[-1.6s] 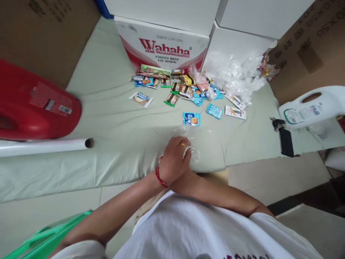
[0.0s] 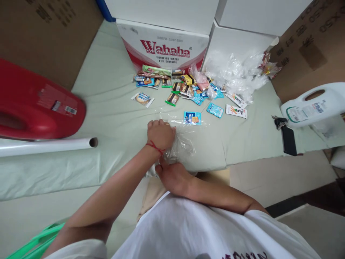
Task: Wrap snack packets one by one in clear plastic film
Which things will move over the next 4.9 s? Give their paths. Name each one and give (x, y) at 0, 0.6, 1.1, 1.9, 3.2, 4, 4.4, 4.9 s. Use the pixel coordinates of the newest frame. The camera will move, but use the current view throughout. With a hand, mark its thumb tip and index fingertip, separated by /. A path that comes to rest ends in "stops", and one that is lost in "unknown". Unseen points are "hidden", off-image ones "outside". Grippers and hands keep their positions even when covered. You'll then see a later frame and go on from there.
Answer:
left hand: (173, 127)/(168, 125) (172, 132)/(168, 119) (171, 136)/(169, 124) (171, 135)/(168, 123) (170, 140)/(164, 125) (165, 137)/(162, 124) stops
right hand: (162, 172)/(159, 170) (200, 129)/(199, 134) (207, 110)/(209, 116) (201, 137)/(196, 134) (193, 135)/(193, 123) (214, 97)/(215, 93) (190, 87)/(198, 87) (192, 89)/(198, 89)

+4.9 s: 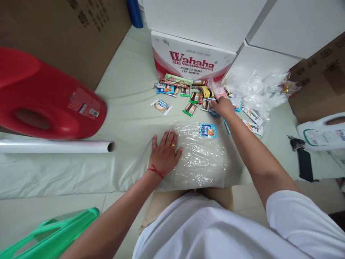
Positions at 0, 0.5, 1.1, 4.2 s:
brown snack packet with white ends: (208, 106) (204, 102) (205, 133) (207, 145)
right hand: (210, 101)/(216, 101) (198, 105)/(210, 101) (204, 141)/(198, 127) unknown

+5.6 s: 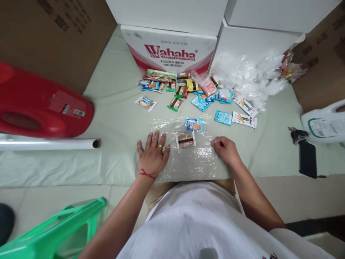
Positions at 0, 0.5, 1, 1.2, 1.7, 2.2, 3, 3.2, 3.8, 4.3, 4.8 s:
brown snack packet with white ends: (185, 140) (185, 140) (185, 140) (185, 140) (185, 140) (193, 142) (198, 140) (205, 138) (188, 146) stops
brown snack packet with green ends: (175, 104) (175, 104) (175, 104) (175, 104) (175, 104) (175, 104) (175, 104) (175, 104) (175, 104) (174, 106) (193, 131)
left hand: (167, 147)/(164, 134) (167, 147)/(165, 134) (171, 150)/(169, 136) (171, 150)/(170, 136) (172, 147)/(172, 135) stops
right hand: (212, 142)/(215, 146) (214, 141)/(217, 146) (214, 144)/(215, 147) (216, 144)/(216, 147) (220, 141)/(222, 146) (196, 146)/(193, 134) (198, 147)/(198, 137) (201, 147)/(203, 135) (188, 134)/(187, 124) (177, 105)/(171, 106) (188, 136)/(185, 125)

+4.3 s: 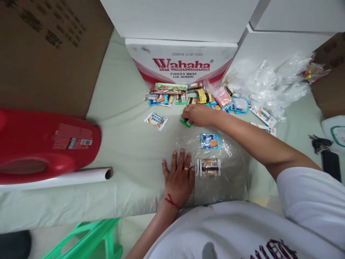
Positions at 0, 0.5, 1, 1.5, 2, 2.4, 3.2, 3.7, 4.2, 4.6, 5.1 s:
clear plastic film sheet: (213, 169) (214, 172) (210, 169) (213, 172) (214, 178) (211, 164) (210, 164) (210, 161) (210, 162) (209, 159) (209, 158)
brown snack packet with green ends: (187, 119) (215, 154) (212, 168) (212, 167) (212, 167) (212, 167) (211, 165) (210, 164) stops
left hand: (191, 168)/(190, 154) (193, 168)/(192, 154) (191, 168)/(190, 153) (186, 175)/(192, 167) (187, 164)/(184, 158) (184, 164)/(183, 158) (198, 182)/(195, 167) (183, 169)/(183, 177) (197, 180)/(197, 169) (189, 166)/(191, 170) (186, 162)/(183, 157)
right hand: (191, 119)/(184, 120) (212, 162)/(207, 148) (219, 180)/(214, 163) (237, 197)/(231, 190) (241, 188)/(234, 187) (232, 157)/(229, 158) (227, 149)/(226, 150) (230, 147)/(229, 145) (229, 145)/(229, 145) (230, 145)/(229, 145) (233, 144)/(233, 137)

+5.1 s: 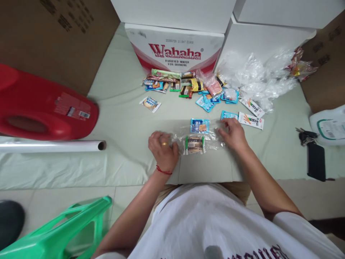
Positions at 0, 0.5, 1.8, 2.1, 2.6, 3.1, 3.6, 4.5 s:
clear plastic film sheet: (196, 140) (195, 142) (199, 142) (195, 144) (193, 144) (200, 143) (199, 149) (200, 150)
left hand: (174, 142)/(171, 136) (175, 141)/(169, 129) (177, 139)/(170, 133) (166, 141)/(161, 138) (170, 145)/(166, 144) (196, 158)/(196, 142) (191, 159)/(195, 146) (189, 159)/(194, 146)
right hand: (219, 128)/(220, 122) (182, 131)/(184, 125) (184, 155)/(177, 150) (196, 156)/(190, 145) (197, 157)/(187, 147) (198, 159)/(190, 145) (235, 136)/(228, 133) (215, 147)/(216, 146)

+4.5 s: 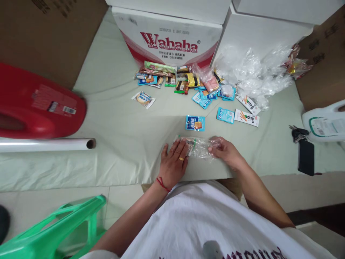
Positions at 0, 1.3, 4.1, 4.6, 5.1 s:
clear plastic film sheet: (196, 147) (185, 146) hidden hidden hidden
left hand: (185, 157)/(190, 144) (182, 159)/(186, 142) (155, 157)/(154, 157) stops
right hand: (211, 145)/(212, 144) (179, 173)/(176, 174) unknown

